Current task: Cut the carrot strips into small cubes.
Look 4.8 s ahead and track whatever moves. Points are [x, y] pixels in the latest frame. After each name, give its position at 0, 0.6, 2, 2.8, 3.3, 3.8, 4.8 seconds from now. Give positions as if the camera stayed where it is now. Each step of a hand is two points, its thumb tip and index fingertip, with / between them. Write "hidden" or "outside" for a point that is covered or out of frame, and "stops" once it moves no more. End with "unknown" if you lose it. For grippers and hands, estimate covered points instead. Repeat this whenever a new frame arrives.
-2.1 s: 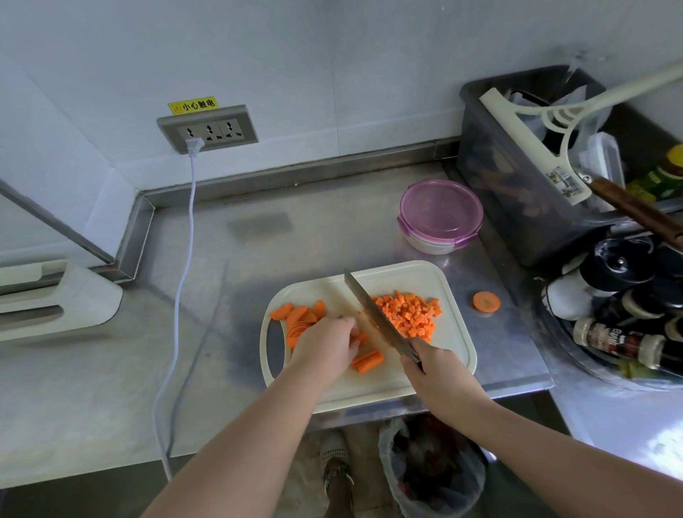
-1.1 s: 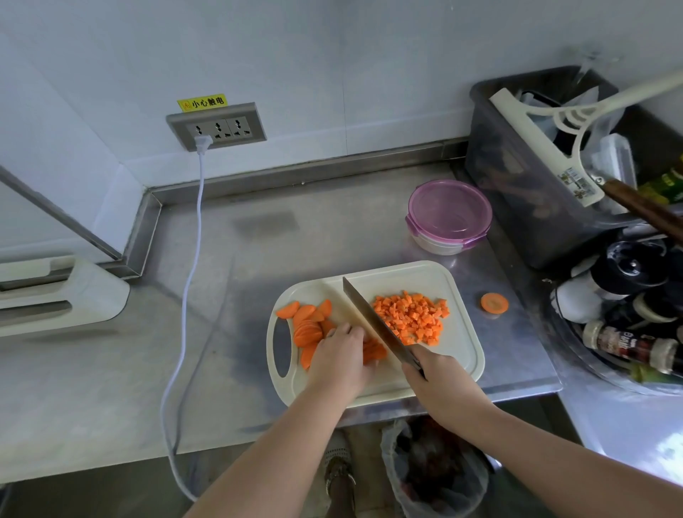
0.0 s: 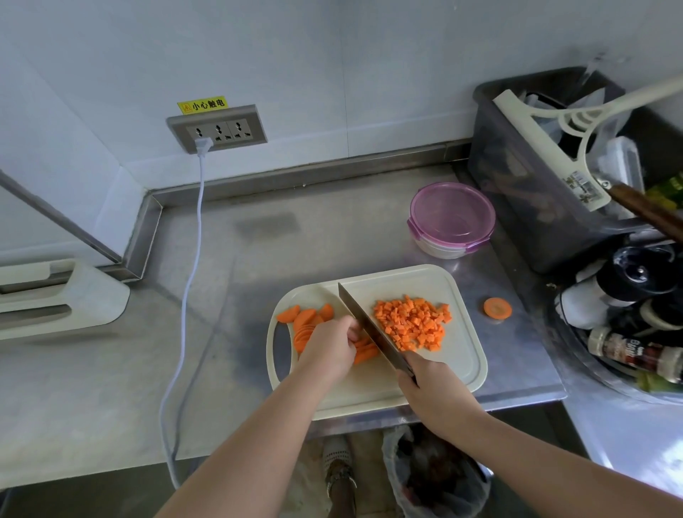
kitchen knife: [379, 336] [380, 336] [371, 337] [373, 335] [369, 337] stops
left hand: [345, 334]/[357, 319] [366, 351]/[362, 323] [362, 348]/[365, 332] [363, 348]/[364, 331] [360, 342]/[355, 330] [362, 345]/[357, 336] [353, 354]/[342, 337]
right hand: [398, 364]/[396, 372] [398, 365]/[396, 368] [397, 378]/[387, 352] [394, 370]/[389, 368] [398, 382]/[387, 360] [393, 387]/[383, 359] [387, 372]/[382, 363]

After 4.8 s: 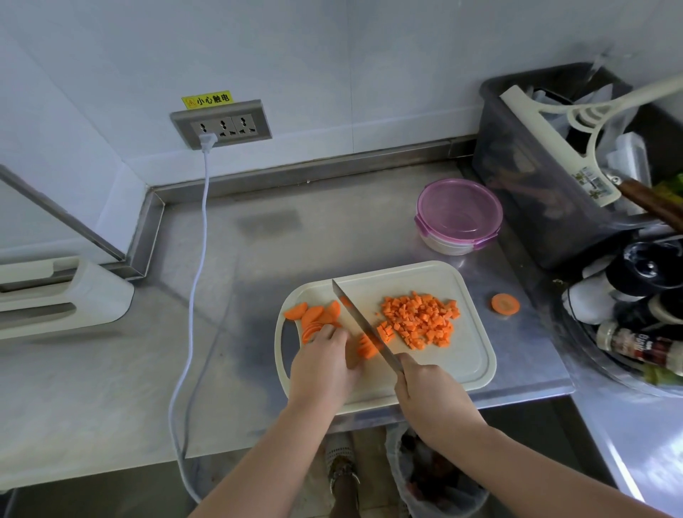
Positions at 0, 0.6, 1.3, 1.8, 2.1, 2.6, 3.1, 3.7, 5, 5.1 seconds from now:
kitchen knife: [376, 337] [367, 341] [371, 339] [409, 315] [414, 311] [416, 313] [419, 313] [430, 310] [423, 331] [412, 319]
bunch of carrot strips: [366, 346] [362, 350] [361, 350] [387, 332] [389, 333] [384, 339] [386, 342] hidden hidden hidden
left hand: [363, 350]/[351, 334] [363, 349]/[357, 329] [369, 344]/[360, 330] [391, 329]/[383, 319] [396, 334]/[386, 316] [385, 334]/[380, 326] [384, 338]/[370, 312] [375, 339]/[372, 323] [361, 272]/[385, 264] [331, 266]/[354, 258]
right hand: [398, 368]/[391, 360] [394, 379]/[387, 366] [395, 372]/[386, 365] [428, 342]/[433, 355] [435, 338]/[440, 352] [436, 339]/[439, 355] [438, 338]/[442, 356] [447, 334]/[458, 356] [444, 343]/[435, 327] [429, 341]/[430, 348]

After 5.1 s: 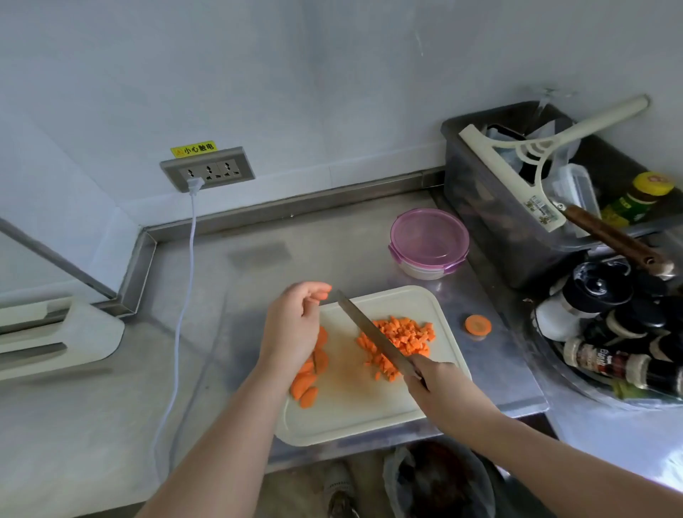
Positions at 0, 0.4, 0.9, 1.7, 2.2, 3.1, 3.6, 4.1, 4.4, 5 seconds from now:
kitchen knife: [385, 344] [361, 352] [371, 331] [380, 339] [381, 346] [387, 347] stops
stack of half-round carrot slices: hidden hidden [303, 343] [346, 388] [351, 391] [346, 381] [348, 386] [320, 369] [320, 371] [344, 372]
left hand: [306, 297]/[328, 288] [273, 339]/[289, 325] [298, 338]/[303, 333] [336, 385]/[343, 384] [365, 393]/[340, 361] [321, 356]/[326, 338] [340, 381]/[350, 366] [323, 344]/[314, 359] [322, 338]/[325, 339] [337, 352]/[350, 347]
right hand: [402, 365]/[404, 372] [377, 376]/[381, 387] [384, 360]/[383, 371] [397, 367]/[395, 381] [400, 376]/[402, 392] stops

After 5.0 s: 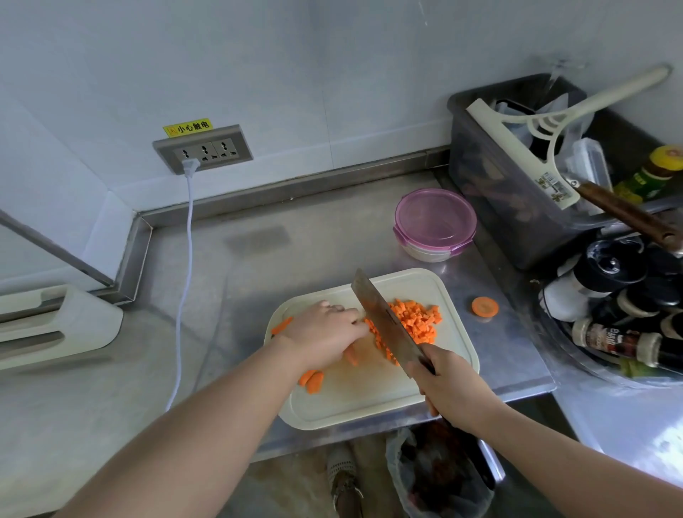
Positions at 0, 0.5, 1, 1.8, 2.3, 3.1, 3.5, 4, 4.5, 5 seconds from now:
kitchen knife: [395, 333] [380, 345] [385, 346] [378, 354] [374, 353] [366, 350] [372, 339] [358, 346] stops
left hand: [343, 336]/[356, 330] [321, 364]/[333, 346] [362, 361]/[343, 339] [353, 353]/[354, 347] [351, 339]/[346, 334] [346, 341]/[346, 334] [351, 341]/[356, 341] [352, 341]/[354, 340] stops
right hand: [408, 358]/[411, 374] [399, 372]/[406, 388] [402, 371]/[408, 384] [392, 385]/[390, 390] [386, 385]/[385, 378] [376, 387]/[373, 381] [386, 366]/[383, 371] [377, 383]/[371, 357] stops

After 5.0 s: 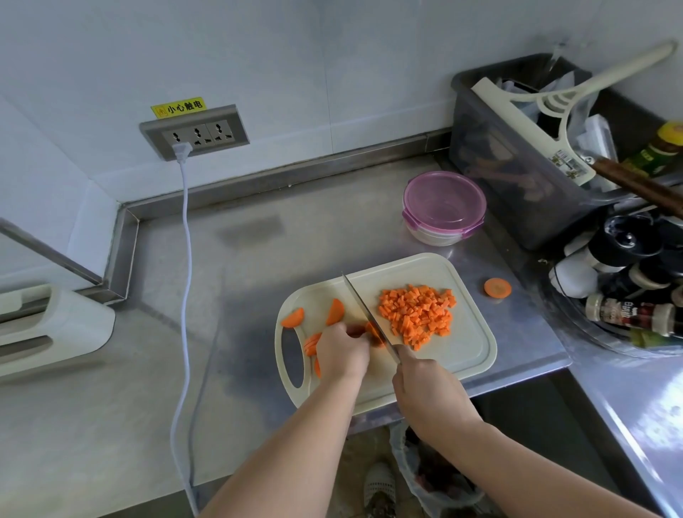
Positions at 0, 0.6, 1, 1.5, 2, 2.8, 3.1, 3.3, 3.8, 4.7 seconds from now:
right hand: [400, 365]/[390, 343] [400, 365]/[390, 346] [404, 369]/[393, 347] [402, 361]/[392, 352] [399, 359]/[389, 349] [398, 364]/[385, 354] [391, 349]/[387, 351] [396, 348]/[391, 354] [392, 360]/[384, 352] [393, 364]/[382, 357]

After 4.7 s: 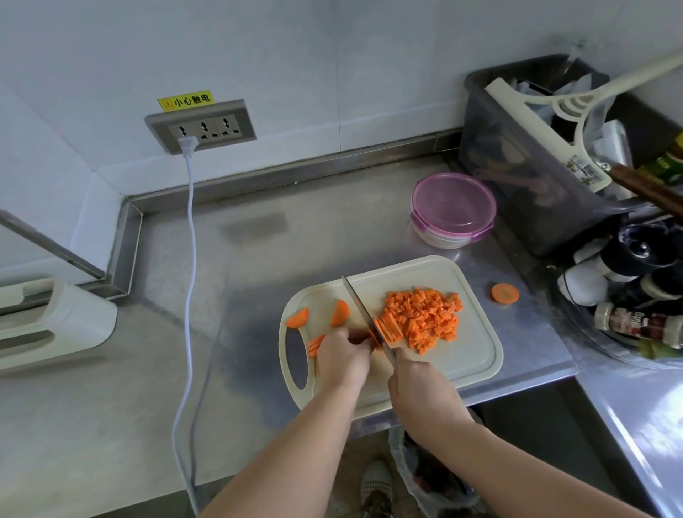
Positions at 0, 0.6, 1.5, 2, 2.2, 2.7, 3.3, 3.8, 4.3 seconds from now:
kitchen knife: [376, 332] [376, 332] [376, 340] [377, 336] [385, 327] [460, 293] [461, 293] [461, 295] [411, 321]
stack of half-round carrot slices: [381, 334] [386, 329] [387, 332] [389, 332] [383, 331] [387, 333] [385, 333] [383, 335] [380, 350]
left hand: [374, 333]/[372, 331] [368, 335]/[367, 331] [377, 298]/[390, 318] [382, 306]/[390, 316] [373, 259]/[401, 266] [368, 313]/[409, 299] [362, 321]/[396, 311] [375, 330]/[389, 312] [386, 354]/[367, 329]
right hand: [398, 369]/[387, 360] [397, 367]/[390, 367] [390, 358]/[389, 343] [389, 355]/[390, 344] [399, 344]/[398, 339] [467, 308]/[462, 305] [469, 309]/[463, 302] [467, 310]/[464, 300] [428, 342]/[430, 346]

